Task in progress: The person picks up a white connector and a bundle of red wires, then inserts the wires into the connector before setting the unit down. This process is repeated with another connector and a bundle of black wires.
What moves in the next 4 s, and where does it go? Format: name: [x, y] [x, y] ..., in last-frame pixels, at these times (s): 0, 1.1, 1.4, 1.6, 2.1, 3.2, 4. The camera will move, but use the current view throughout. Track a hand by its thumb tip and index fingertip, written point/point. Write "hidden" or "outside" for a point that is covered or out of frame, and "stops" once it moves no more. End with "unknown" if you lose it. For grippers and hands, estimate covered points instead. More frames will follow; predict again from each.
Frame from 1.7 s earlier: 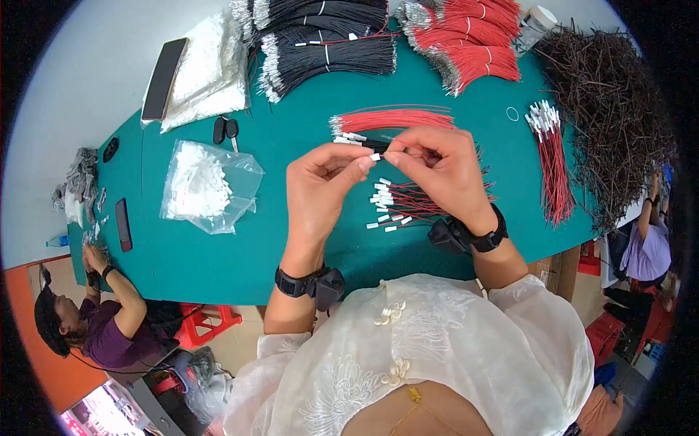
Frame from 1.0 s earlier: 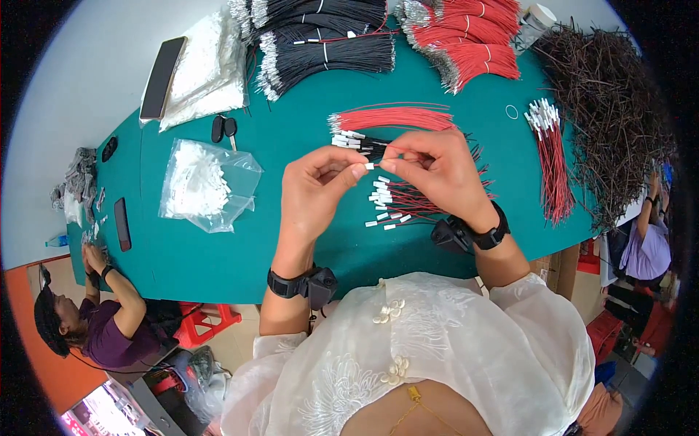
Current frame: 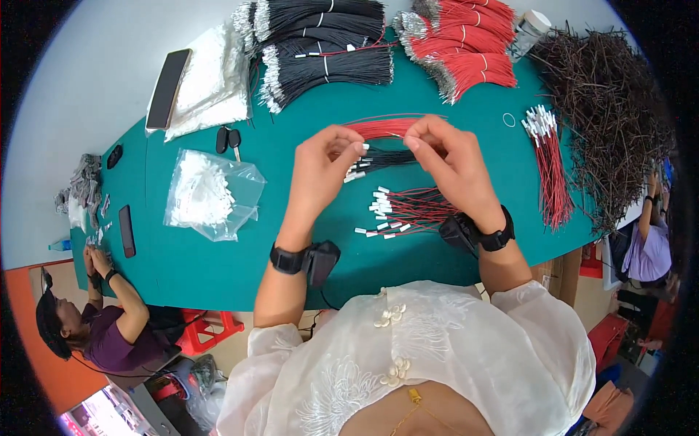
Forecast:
white connector with black wire: [366, 147] [353, 159] [354, 160] [355, 161] [358, 167] [360, 173] [367, 175]
left hand: [360, 146]/[360, 142] [349, 167]/[346, 151] [351, 167]/[348, 151] [353, 169]/[349, 153] [357, 174]/[353, 158] [359, 181]/[355, 166] [366, 180]/[360, 168]
right hand: [410, 144]/[407, 141] [394, 157]/[393, 150] [390, 162]/[388, 155] [387, 164]/[386, 156] [388, 164]/[386, 159] [385, 171]/[383, 166] [385, 170]/[383, 166]

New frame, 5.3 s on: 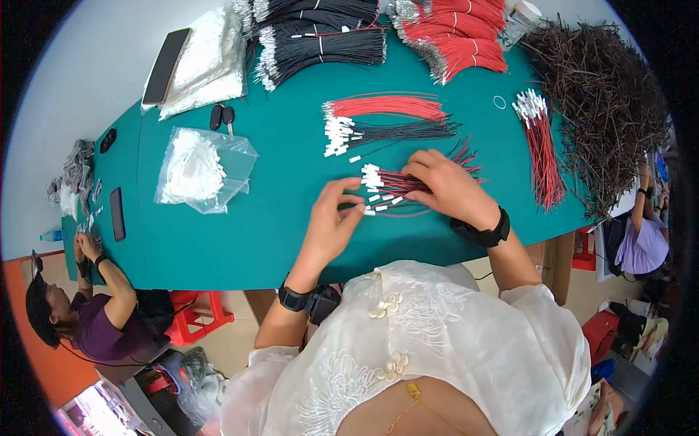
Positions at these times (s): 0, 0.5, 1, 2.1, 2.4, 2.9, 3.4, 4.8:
bunch of red wires: [384, 106] [384, 106] [385, 98] [385, 158] [387, 150] [401, 131] [402, 128] [419, 114]
left hand: [362, 207]/[360, 185] [375, 192]/[374, 176] [376, 186]/[373, 180] [360, 155]/[360, 156] [356, 151]/[356, 154] [361, 134]/[362, 130] [354, 129]/[366, 130] [334, 135]/[334, 123]
right hand: [414, 197]/[409, 175] [410, 156]/[405, 134] [396, 102]/[394, 93] [380, 168]/[379, 160] [379, 153]/[380, 150] [380, 138]/[394, 144] [381, 135]/[388, 141] [386, 118]/[387, 116]

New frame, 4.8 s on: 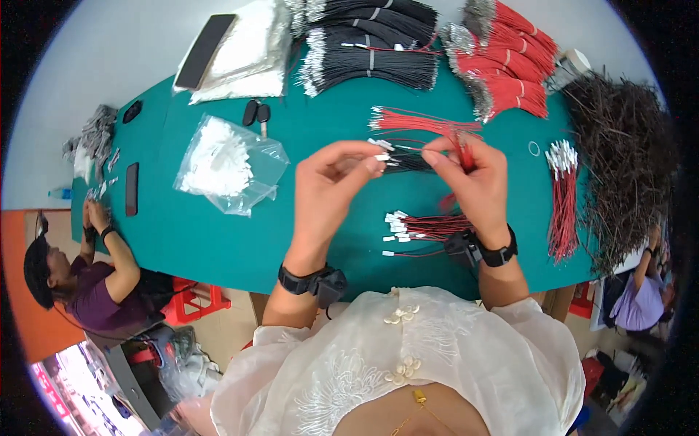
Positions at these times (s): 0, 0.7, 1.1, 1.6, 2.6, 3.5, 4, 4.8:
white connector with black wire: [382, 157] [381, 156] [385, 159] [392, 160] [408, 189] hidden hidden hidden
white connector with black wire: hidden hidden hidden hidden hidden [373, 154] [395, 159] hidden
left hand: [378, 163]/[380, 150] [376, 159]/[378, 148] [375, 154]/[380, 154] [381, 155]/[385, 158] [401, 184]/[400, 182] [369, 154]/[371, 147] [393, 162]/[392, 152] unknown
right hand: [431, 156]/[433, 153] [422, 160]/[425, 158] [423, 160]/[427, 159] [422, 159]/[428, 163] [461, 158]/[459, 171] [436, 150]/[437, 151] [428, 160]/[427, 158] [434, 164]/[438, 166]

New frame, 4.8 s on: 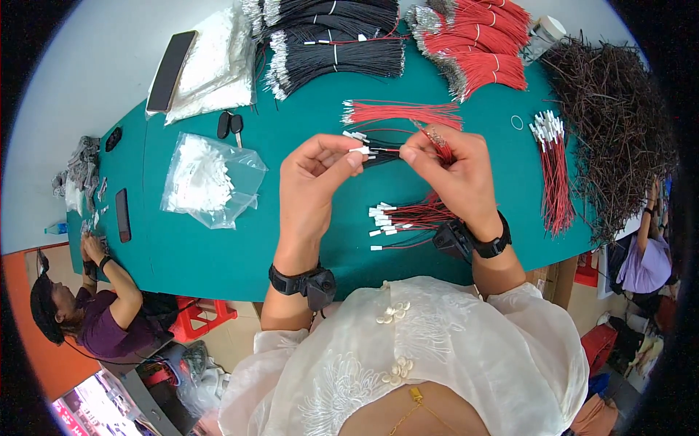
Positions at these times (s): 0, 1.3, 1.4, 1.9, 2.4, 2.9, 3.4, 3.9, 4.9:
bunch of red wires: [444, 153] [436, 154] [436, 154] [430, 157] [426, 154] [459, 147] [449, 140] [435, 144] [431, 148]
white connector with black wire: hidden [369, 156] [369, 156] [369, 156] [375, 159] [373, 177] hidden hidden hidden
white connector with black wire: hidden hidden hidden hidden hidden hidden [347, 140] [364, 148] [370, 159]
right hand: [406, 152]/[411, 154] [401, 154]/[407, 158] [400, 153]/[406, 158] [396, 160]/[402, 164] [392, 158]/[398, 162] [447, 144]/[449, 154] [442, 138]/[446, 140] [405, 143]/[407, 141] [393, 156]/[397, 153]

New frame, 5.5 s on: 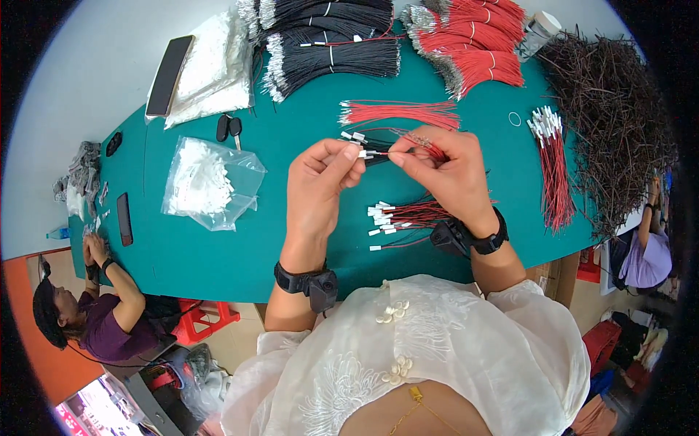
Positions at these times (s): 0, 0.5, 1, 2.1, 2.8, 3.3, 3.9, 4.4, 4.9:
bunch of red wires: [437, 153] [427, 157] [422, 160] [508, 130] [434, 148] [428, 152] [428, 153] [442, 145] [439, 146]
white connector with black wire: [364, 154] [368, 158] [368, 161] [381, 197] stops
left hand: [352, 145]/[358, 150] [360, 152]/[363, 156] [360, 154]/[363, 160] [378, 191]/[375, 186] [368, 155]/[366, 150] [363, 153]/[365, 145] [364, 152]/[366, 148] [366, 155]/[363, 140] [364, 156]/[361, 142]
right hand: [397, 156]/[400, 152] [391, 158]/[396, 151] [386, 162]/[390, 153] [490, 121]/[488, 135] [408, 146]/[409, 146] [395, 158]/[401, 154] [394, 157]/[396, 149] [404, 148]/[407, 144] [402, 151]/[405, 146]

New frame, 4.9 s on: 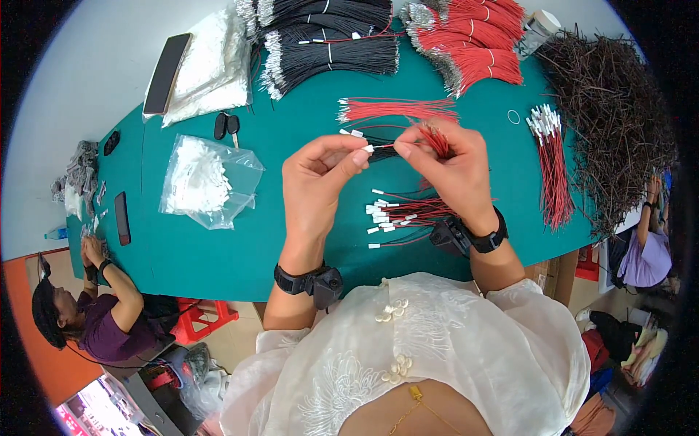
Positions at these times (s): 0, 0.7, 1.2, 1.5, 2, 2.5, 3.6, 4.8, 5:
bunch of red wires: [438, 143] [432, 148] [425, 152] [423, 151] [474, 124] [485, 128] [420, 150] [429, 149] [431, 147]
white connector with black wire: [368, 149] [374, 156] [375, 156] [373, 157] [351, 164] [387, 194] stops
white connector with black wire: hidden hidden hidden hidden hidden [354, 145] [362, 151] [367, 157] [369, 155]
left hand: [363, 153]/[360, 139] [369, 159]/[366, 147] [369, 161]/[365, 150] [368, 160]/[365, 150] [347, 161]/[346, 155] [364, 149]/[364, 141] [356, 147]/[357, 141] [363, 153]/[363, 150] [364, 152]/[364, 147]
right hand: [401, 148]/[404, 144] [396, 152]/[399, 152] [392, 152]/[395, 153] [389, 153]/[392, 152] [460, 117]/[449, 133] [472, 117]/[466, 128] [392, 155]/[392, 154] stops

